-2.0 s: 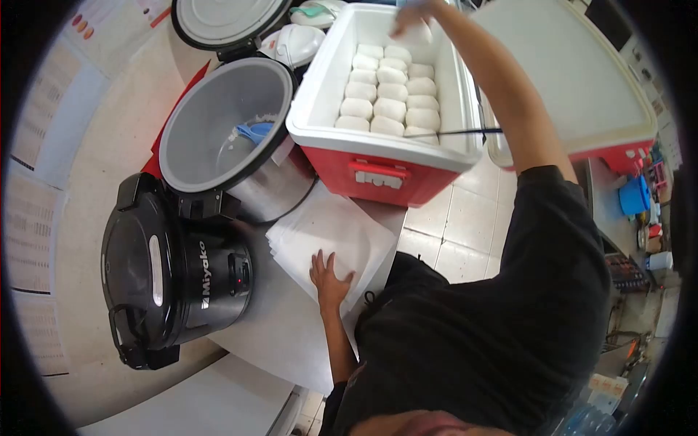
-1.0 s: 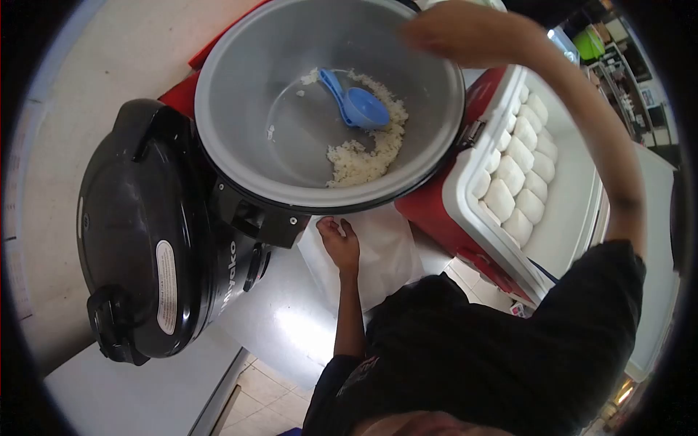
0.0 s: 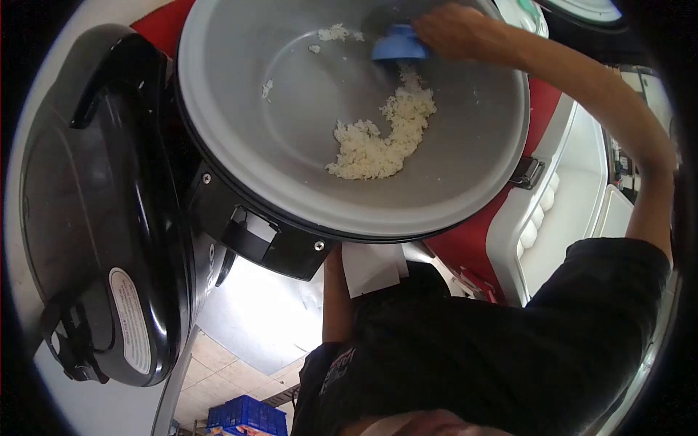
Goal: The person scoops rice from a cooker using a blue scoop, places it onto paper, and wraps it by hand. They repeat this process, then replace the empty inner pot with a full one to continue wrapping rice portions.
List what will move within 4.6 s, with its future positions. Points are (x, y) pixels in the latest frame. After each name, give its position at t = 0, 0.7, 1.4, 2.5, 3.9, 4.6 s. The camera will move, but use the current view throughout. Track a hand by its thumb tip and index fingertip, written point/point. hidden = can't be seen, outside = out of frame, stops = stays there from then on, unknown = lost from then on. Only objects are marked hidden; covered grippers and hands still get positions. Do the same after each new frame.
blue plastic rice scoop: (401, 45) (371, 121) (337, 153) (409, 125) (380, 262) (343, 248)
portion of white rice: (384, 142) (334, 143) (323, 173) (414, 152) (370, 305) (356, 304)
left hand: (346, 211)/(328, 198) (337, 206)/(324, 196) (342, 197)/(326, 187) (342, 204)/(324, 195) (362, 298)/(360, 285) (341, 310)/(341, 296)
right hand: (444, 41)/(436, 33) (423, 121)/(415, 125) (399, 165)/(387, 150) (436, 107)/(436, 99) (412, 297)/(401, 312) (383, 283)/(381, 274)

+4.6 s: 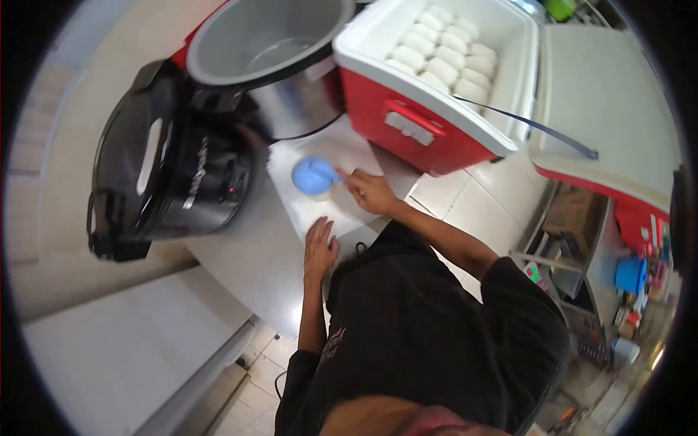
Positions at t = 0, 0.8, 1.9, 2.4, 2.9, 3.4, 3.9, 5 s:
blue plastic rice scoop: (320, 173) hidden hidden hidden hidden (314, 38) stops
white wrapping paper sheet: (325, 187) (325, 187) (326, 188) (324, 188) (324, 187) (330, 204) stops
portion of white rice: (317, 192) (315, 201) (315, 201) (315, 201) (315, 201) (315, 201) (319, 215) (313, 220)
left hand: (336, 235)/(331, 220) (308, 220)/(310, 219) (331, 237)/(328, 225) (318, 218)/(316, 221) (317, 216)/(316, 220) (313, 235)/(314, 228) (306, 212)/(301, 210) (308, 224)/(313, 219)
right hand: (352, 185)/(336, 166) (289, 146)/(273, 121) (359, 212)/(356, 210) (347, 196)/(347, 194) (347, 195)/(345, 189) (364, 201)/(364, 200) (352, 190)/(355, 185) (353, 201)/(350, 201)

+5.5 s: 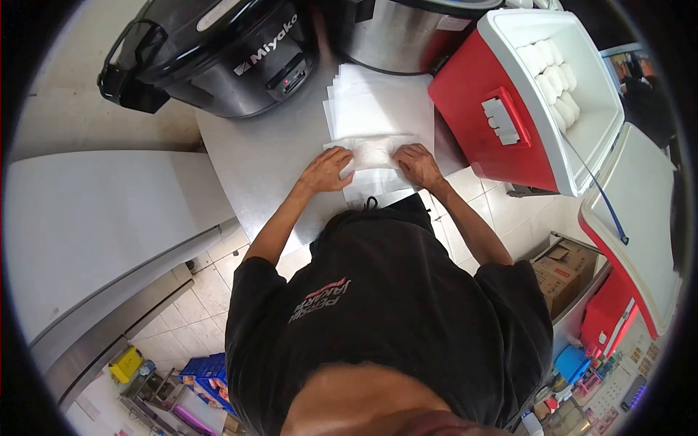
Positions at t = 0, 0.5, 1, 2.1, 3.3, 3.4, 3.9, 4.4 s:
blue plastic rice scoop: outside outside outside outside outside outside outside (434, 12)
white wrapping paper sheet: (373, 153) (371, 146) (371, 148) (389, 135) (594, 89) (603, 88) (574, 105) hidden
portion of white rice: (373, 154) (373, 149) (377, 149) (433, 137) (603, 88) (608, 87) (577, 97) hidden
left hand: (348, 167)/(352, 158) (349, 150)/(349, 142) (351, 151)/(353, 149) (375, 145)/(373, 140) unknown
right hand: (400, 159)/(396, 155) (391, 146)/(392, 127) (392, 152)/(393, 147) (380, 147)/(380, 134) unknown

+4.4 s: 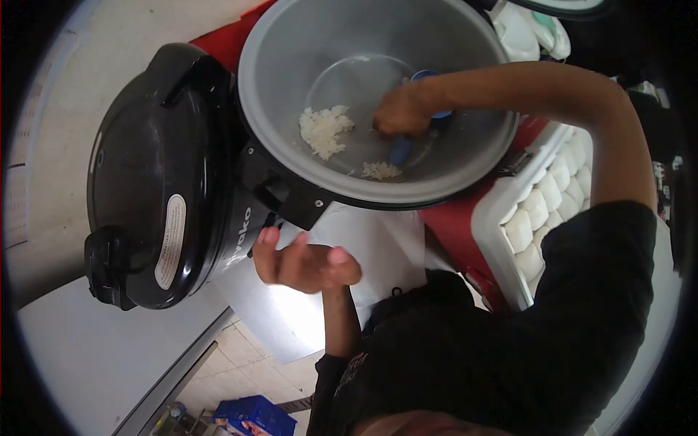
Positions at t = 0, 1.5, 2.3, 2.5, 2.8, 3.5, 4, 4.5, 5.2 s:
blue plastic rice scoop: (420, 118) (421, 127) (379, 160) (389, 142) (406, 62) (363, 122) (378, 149) (430, 95) (363, 114)
portion of white rice: (325, 130) hidden (376, 181) (377, 165) (402, 85) (346, 143) (372, 171) (422, 137) (365, 134)
left hand: (326, 235)/(290, 220) (346, 207)/(338, 190) (347, 197)/(321, 191) (342, 198)/(320, 192) (335, 193)/(323, 193) (332, 196)/(321, 197) stops
right hand: (408, 128)/(398, 125) (440, 97)/(403, 102) (416, 151)/(394, 141) (423, 128)/(406, 127) (435, 67)/(424, 63) (389, 118)/(378, 118) (415, 141)/(393, 134) (456, 92)/(441, 76) (398, 112)/(377, 102)

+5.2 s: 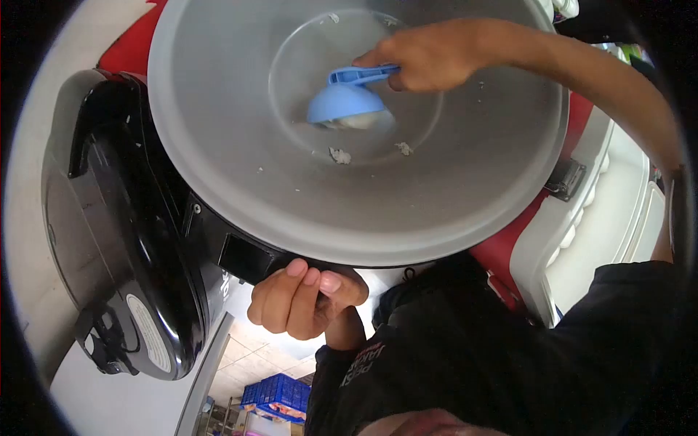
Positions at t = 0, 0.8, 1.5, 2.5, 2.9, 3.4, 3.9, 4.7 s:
blue plastic rice scoop: (349, 95) (397, 149) (374, 140) outside outside (322, 351) (367, 275) (371, 277)
gray inner cooker pot: (358, 104) (358, 104) (358, 104) (358, 104) (358, 104) (358, 104) (358, 104) (372, 33)
portion of white rice: (354, 121) (403, 174) (372, 169) outside outside (300, 356) (380, 257) (382, 265)
left hand: (326, 272)/(313, 270) (328, 270)/(316, 270) (326, 271)/(315, 272) (356, 433)/(367, 329) (307, 419)/(315, 388) (323, 335)/(331, 326) (369, 270)/(362, 270) (204, 162)/(150, 170)
right hand: (402, 92)/(366, 74) (448, 127)/(415, 118) (422, 121)/(396, 113) outside/(401, 405) unknown

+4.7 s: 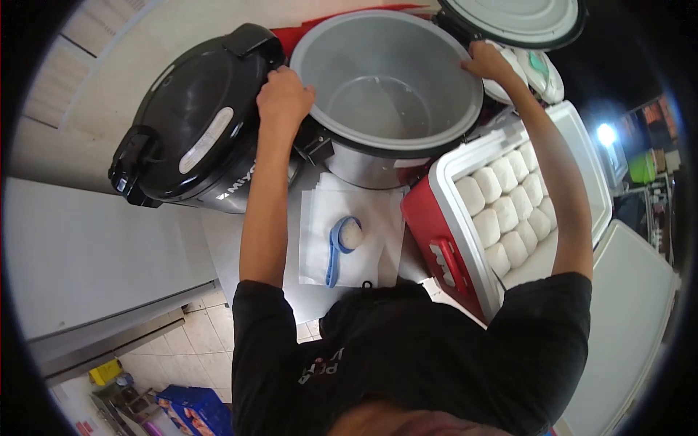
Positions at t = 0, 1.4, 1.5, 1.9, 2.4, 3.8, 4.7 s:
gray inner cooker pot: (386, 81) (262, 387) (253, 413) outside outside outside hidden

